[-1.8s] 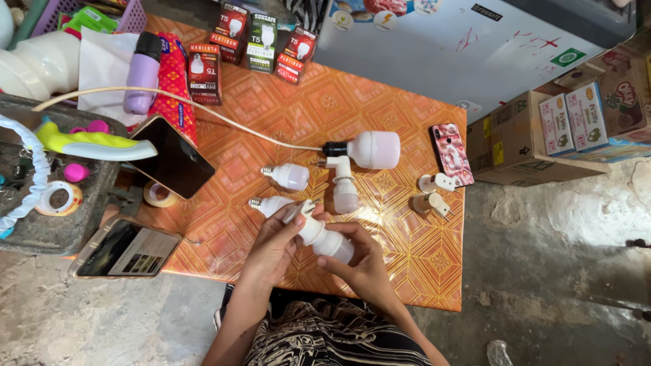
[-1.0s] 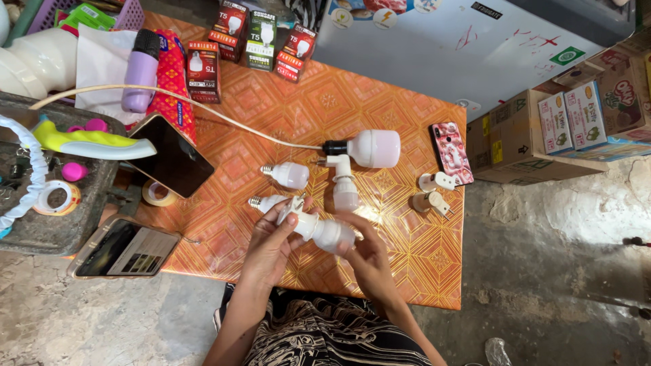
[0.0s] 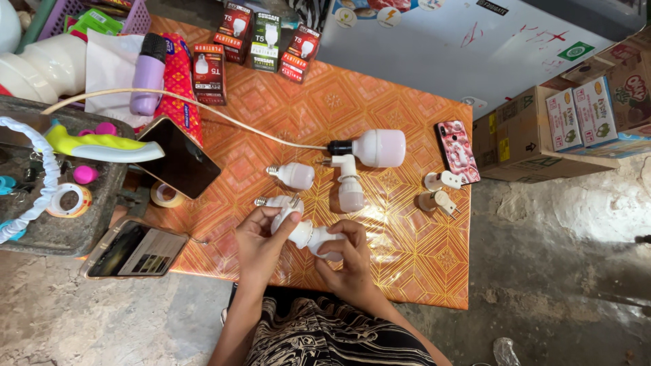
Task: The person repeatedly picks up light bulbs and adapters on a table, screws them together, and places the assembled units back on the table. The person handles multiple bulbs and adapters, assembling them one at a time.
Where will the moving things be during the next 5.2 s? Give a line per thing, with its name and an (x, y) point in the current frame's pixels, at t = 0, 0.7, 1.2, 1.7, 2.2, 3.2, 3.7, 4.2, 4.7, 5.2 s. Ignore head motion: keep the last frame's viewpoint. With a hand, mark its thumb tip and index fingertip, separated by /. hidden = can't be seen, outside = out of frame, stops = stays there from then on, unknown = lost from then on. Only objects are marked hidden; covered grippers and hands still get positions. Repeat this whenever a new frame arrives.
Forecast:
small white LED bulb: (328, 244) (316, 216) stops
white plug-in socket adapter: (294, 227) (255, 215) (336, 235) (435, 233) stops
small white LED bulb: (351, 197) (351, 197) (351, 197) (351, 197) (351, 197) (352, 234) (339, 241) (341, 233) (334, 224) (340, 231)
white plug-in socket adapter: (345, 167) (345, 167) (345, 167) (345, 167) (345, 167) (336, 198) (320, 206) (318, 204) (302, 201) (313, 206)
left hand: (294, 216)/(291, 214) (256, 208)/(250, 202) (348, 250)/(345, 213) outside outside (307, 202)/(310, 194) (305, 197)/(320, 186) (308, 197)/(316, 186) (293, 190)/(296, 182) (310, 201)/(310, 186)
right hand: (316, 255)/(323, 250) (307, 225)/(323, 208) (349, 230)/(346, 218) (453, 234)/(459, 230) (455, 221)/(469, 214) (368, 231)/(350, 217) (353, 235)/(336, 219) (333, 248)/(341, 217) (390, 247)/(387, 256) (356, 222)/(340, 212)

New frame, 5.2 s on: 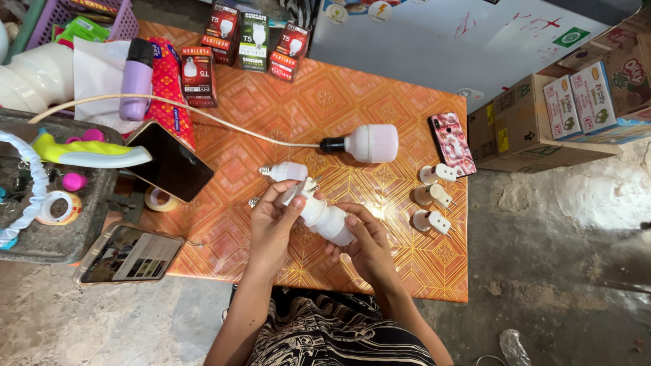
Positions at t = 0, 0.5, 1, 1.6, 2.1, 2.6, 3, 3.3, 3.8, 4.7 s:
small white LED bulb: (335, 226) (337, 222) (341, 229) (339, 234) (324, 229) (332, 198) stops
white plug-in socket adapter: (305, 202) (307, 202) (312, 208) (309, 210) (260, 209) (276, 202) (368, 234) (433, 250) (424, 248) (424, 248)
large white LED bulb: (372, 143) (372, 143) (372, 143) (372, 143) (372, 143) (372, 143) (372, 143) (372, 143) (372, 143) (376, 195)
black lamp socket with white cord: (333, 145) (333, 145) (333, 145) (333, 145) (333, 145) (333, 145) (333, 145) (333, 145) (333, 145) (331, 168)
left hand: (302, 197)/(302, 182) (302, 195)/(302, 183) (309, 204)/(308, 192) (305, 203)/(300, 195) (253, 183)/(246, 195) (283, 201)/(268, 186) (367, 251)/(362, 214) (352, 222)/(349, 194) (324, 212)/(323, 188) (328, 168)/(338, 155)
right hand: (350, 216)/(334, 207) (331, 242)/(343, 219) (349, 228)/(342, 212) (336, 250)/(340, 229) (313, 241)/(321, 245) (330, 210)/(335, 193) (382, 236)/(379, 225) (444, 253)/(442, 245) (475, 212)/(488, 200) (389, 203)/(380, 173)

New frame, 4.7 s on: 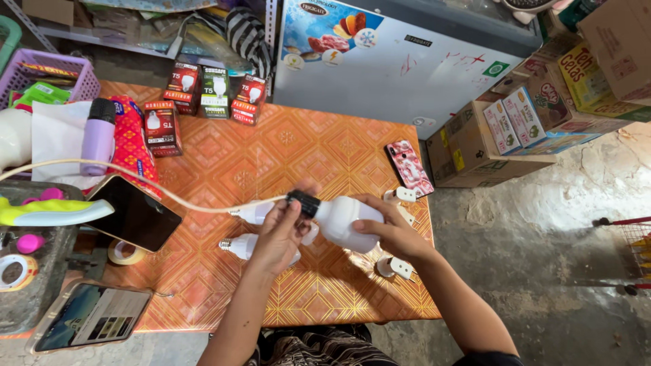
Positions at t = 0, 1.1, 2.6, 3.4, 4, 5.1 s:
large white LED bulb: (349, 224) (350, 221) (347, 240) (365, 237) (348, 231) (338, 222)
black lamp socket with white cord: (303, 203) (300, 206) (301, 210) (296, 206) (283, 148) (277, 147)
left hand: (296, 203)/(305, 190) (292, 204)/(299, 197) (297, 190)/(296, 202) (294, 189)/(286, 201) (282, 145)/(297, 153) (216, 281)/(234, 298)
right hand: (355, 228)/(345, 201) (356, 255)/(362, 220) (346, 272)/(345, 280) (364, 267)/(377, 246) (341, 251)/(357, 224) (424, 211)/(435, 224)

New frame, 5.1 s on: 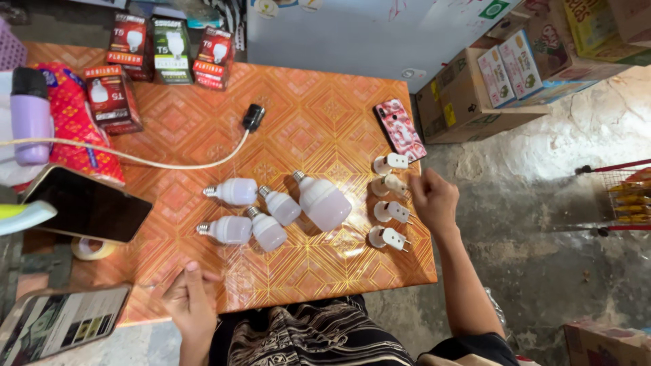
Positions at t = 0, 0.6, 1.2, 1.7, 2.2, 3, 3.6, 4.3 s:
cream plug-in socket adapter: (390, 185) (281, 271) (182, 233) (222, 83) (257, 87) (262, 79) (263, 74) (264, 72)
small white LED bulb: (234, 191) (234, 191) (208, 182) (299, 122) (317, 119) (310, 126) (316, 118) (312, 111)
left hand: (191, 265)/(214, 281) (266, 282)/(257, 246) (171, 231)/(167, 200) (224, 93)/(210, 49) (258, 96)/(246, 46) (260, 88)/(251, 39) (259, 85)/(254, 38) (262, 83)/(253, 33)
right hand: (412, 174)/(424, 187) (297, 275)/(284, 245) (218, 194)/(209, 155) (297, 152)/(315, 107) (322, 146)/(337, 114) (330, 127)/(321, 108) (361, 103)/(320, 98) (306, 146)/(326, 107)

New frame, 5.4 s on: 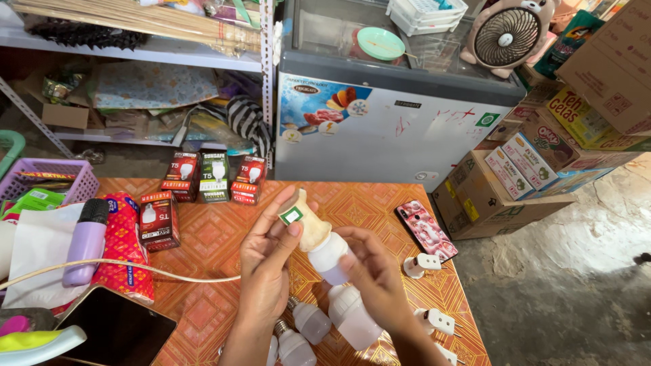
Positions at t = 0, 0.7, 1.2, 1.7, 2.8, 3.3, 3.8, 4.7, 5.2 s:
large white LED bulb: (354, 317) (354, 317) (354, 317) (354, 317) (425, 270) (340, 246) (389, 259) (397, 258) (390, 251)
black lamp socket with white cord: hidden hidden (295, 230) (295, 230) (337, 257) (290, 236) (311, 249) (325, 257) (319, 250)
cream plug-in socket adapter: (305, 223) (311, 228) (379, 201) (382, 216) stops
small white LED bulb: (332, 258) (336, 267) (384, 230) (383, 240) hidden hidden hidden hidden hidden
left hand: (300, 225)/(293, 189) (309, 232)/(304, 195) (309, 241)/(296, 210) (225, 255)/(216, 243) (329, 264)/(328, 252) (290, 248)/(288, 226) (310, 266)/(314, 235) (326, 274)/(327, 247) (320, 270)/(321, 239)
right hand: (339, 258)/(333, 231) (349, 261)/(328, 237) (374, 228)/(387, 221) (385, 232)/(399, 233) (426, 300)/(432, 232) (344, 247)/(347, 220) (410, 273)/(404, 223) (422, 244)/(402, 215) (426, 281)/(416, 208)

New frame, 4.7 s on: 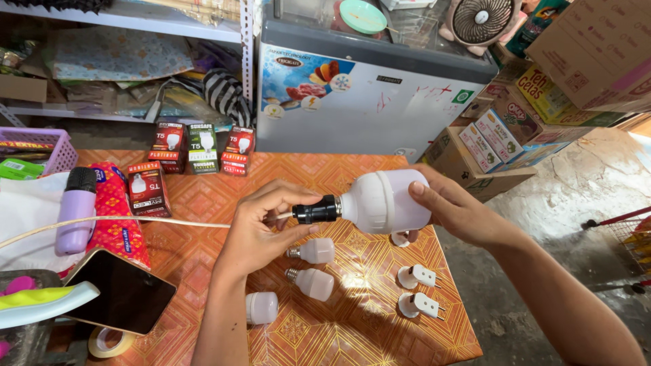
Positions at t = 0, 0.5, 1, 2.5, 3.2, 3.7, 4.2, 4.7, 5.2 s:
white plug-in socket adapter: (416, 277) (416, 277) (416, 277) (416, 277) (416, 277) (416, 277) (416, 268) (365, 244) (244, 204)
large white LED bulb: (387, 201) (380, 194) (383, 204) (377, 206) (374, 199) (370, 196) (293, 184) (298, 197) (298, 197)
black lamp socket with white cord: (316, 210) (310, 205) (308, 207) (308, 208) (308, 207) (309, 204) (260, 204) (271, 228) (271, 228)
left hand: (318, 227)/(318, 200) (312, 225)/(312, 195) (308, 224)/(308, 193) (306, 223)/(308, 192) (306, 223)/(306, 194) (307, 220)/(307, 196) (263, 212)/(250, 202) (347, 252)/(348, 203) (248, 209)/(253, 189)
right hand: (407, 197)/(388, 173) (412, 228)/(401, 161) (404, 236)/(398, 174) (395, 242)/(393, 187) (396, 238)/(394, 164) (395, 214)/(393, 163) (419, 275)/(412, 246) (367, 259)/(365, 224) (313, 259)/(303, 233)

